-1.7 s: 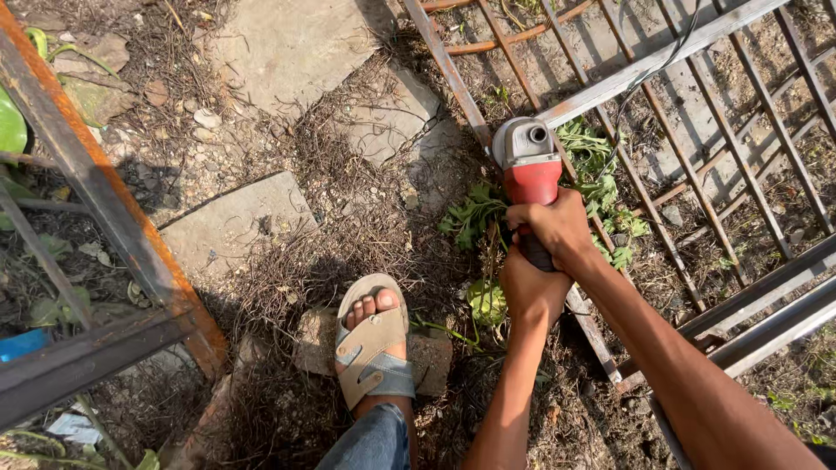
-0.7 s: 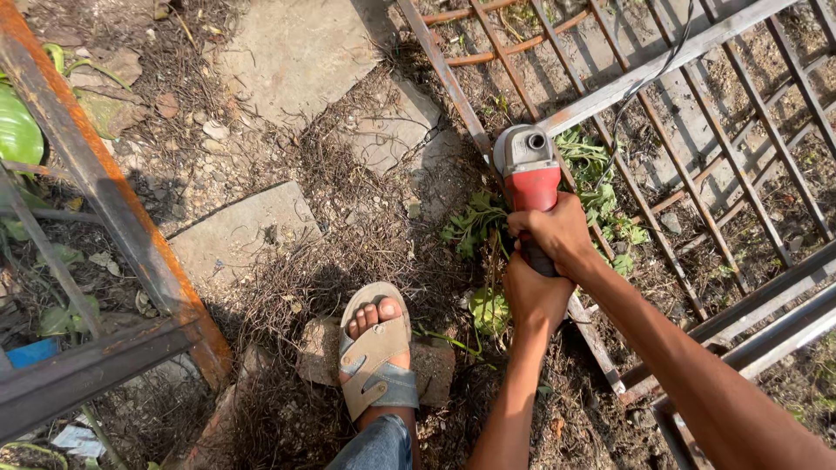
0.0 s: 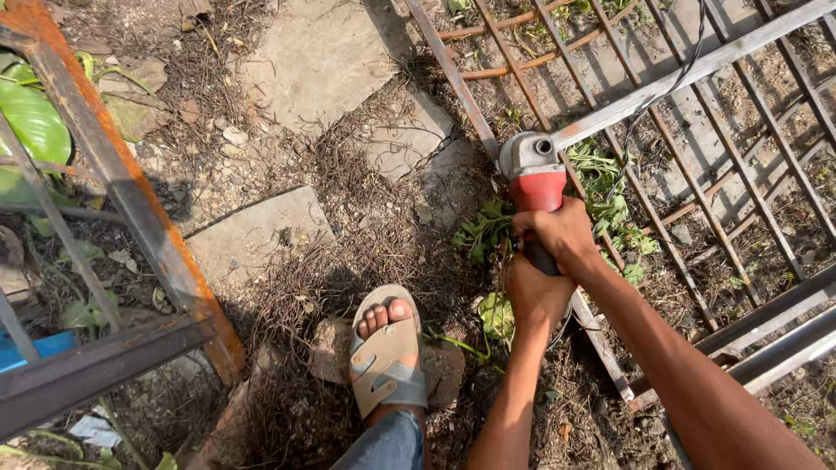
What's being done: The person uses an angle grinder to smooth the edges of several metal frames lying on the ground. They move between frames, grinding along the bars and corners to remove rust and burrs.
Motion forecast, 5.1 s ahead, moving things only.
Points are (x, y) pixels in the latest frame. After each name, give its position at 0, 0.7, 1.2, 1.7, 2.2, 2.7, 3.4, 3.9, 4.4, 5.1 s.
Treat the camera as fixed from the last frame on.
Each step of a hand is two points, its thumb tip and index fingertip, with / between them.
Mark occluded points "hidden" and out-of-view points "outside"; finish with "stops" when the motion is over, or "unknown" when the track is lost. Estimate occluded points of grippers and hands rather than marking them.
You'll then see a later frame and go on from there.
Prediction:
red angle grinder: (538, 191) hidden outside outside outside outside outside outside outside (434, 25)

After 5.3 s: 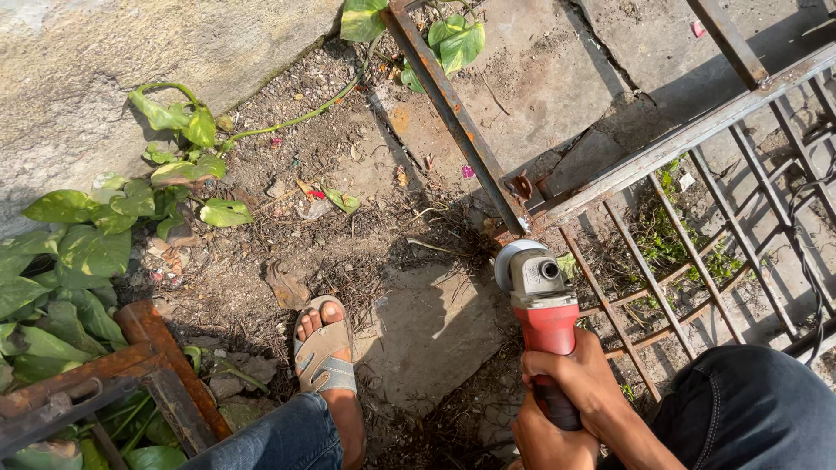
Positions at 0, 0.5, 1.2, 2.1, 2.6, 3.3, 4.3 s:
red angle grinder: (549, 328) (542, 327) (505, 311) (486, 315) (494, 320) (483, 321) (474, 300)
left hand: (589, 406)/(558, 379) (585, 395)/(559, 371) (550, 379)/(525, 364) (521, 395)/(501, 370) (502, 401)/(480, 383) (483, 380)/(464, 364) (503, 369)/(486, 354)
right hand: (530, 364)/(534, 363) (524, 360)/(527, 358) (494, 347)/(498, 350) (473, 347)/(478, 352) (475, 345)/(477, 347) (465, 340)/(464, 342) (473, 335)/(478, 336)

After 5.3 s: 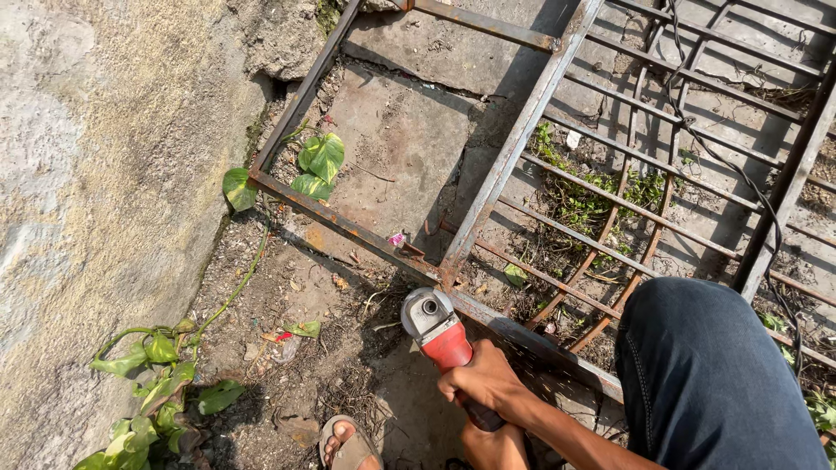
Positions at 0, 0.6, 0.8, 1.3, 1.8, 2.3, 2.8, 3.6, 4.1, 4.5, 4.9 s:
red angle grinder: (447, 347) (446, 349) (444, 352) (447, 352) (445, 341) (440, 343) (406, 309) (289, 146) (288, 151) (279, 164) (279, 161)
left hand: (512, 401)/(496, 391) (514, 404)/(498, 395) (511, 405)/(492, 396) (518, 406)/(496, 396) (508, 399)/(494, 394) (507, 404)/(495, 400) (479, 365)/(454, 366) (351, 166)/(362, 180) (352, 166)/(358, 181) (348, 175)/(357, 188) (352, 175)/(361, 187)
right hand: (448, 390)/(458, 393) (446, 391)/(456, 392) (446, 395)/(454, 395) (447, 393)/(451, 389) (447, 382)/(451, 379) (442, 384)/(448, 383) (401, 358)/(403, 346) (313, 173)/(320, 172) (310, 179)/(317, 177) (294, 195)/(300, 191) (291, 193)/(294, 190)

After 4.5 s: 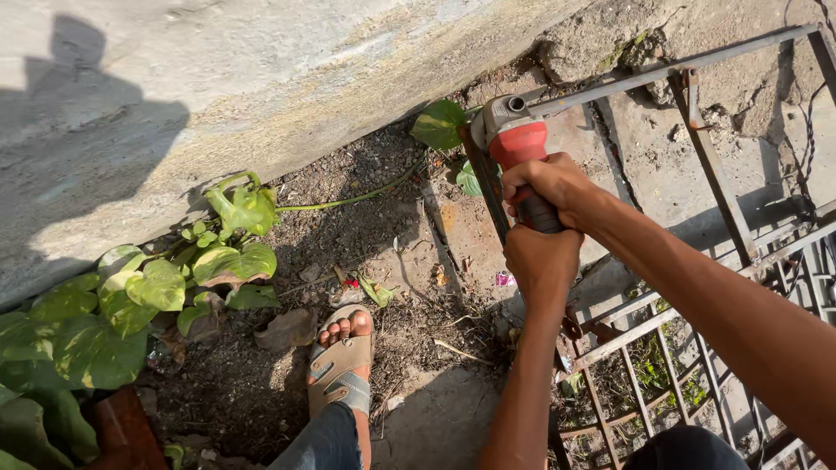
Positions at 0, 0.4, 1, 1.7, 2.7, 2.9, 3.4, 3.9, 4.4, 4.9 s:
red angle grinder: (520, 151) (526, 151) (517, 146) (524, 147) (731, 320) (774, 432) (767, 393) (794, 326) (806, 309) (789, 333)
left hand: (578, 228)/(561, 236) (583, 232)/(566, 240) (571, 223)/(554, 234) (573, 226)/(553, 236) (703, 408)/(672, 364) outside/(681, 465) outside/(727, 450) (809, 406)/(785, 400) (813, 393)/(793, 381) (787, 415)/(761, 395)
right hand: (506, 190)/(510, 189) (511, 188)/(513, 187) (497, 179)/(500, 181) (506, 182)/(508, 184) (700, 345)/(683, 329) (737, 436)/(707, 413) (735, 404)/(733, 400) (764, 345)/(754, 346) (771, 324)/(766, 327) (765, 347)/(757, 347)

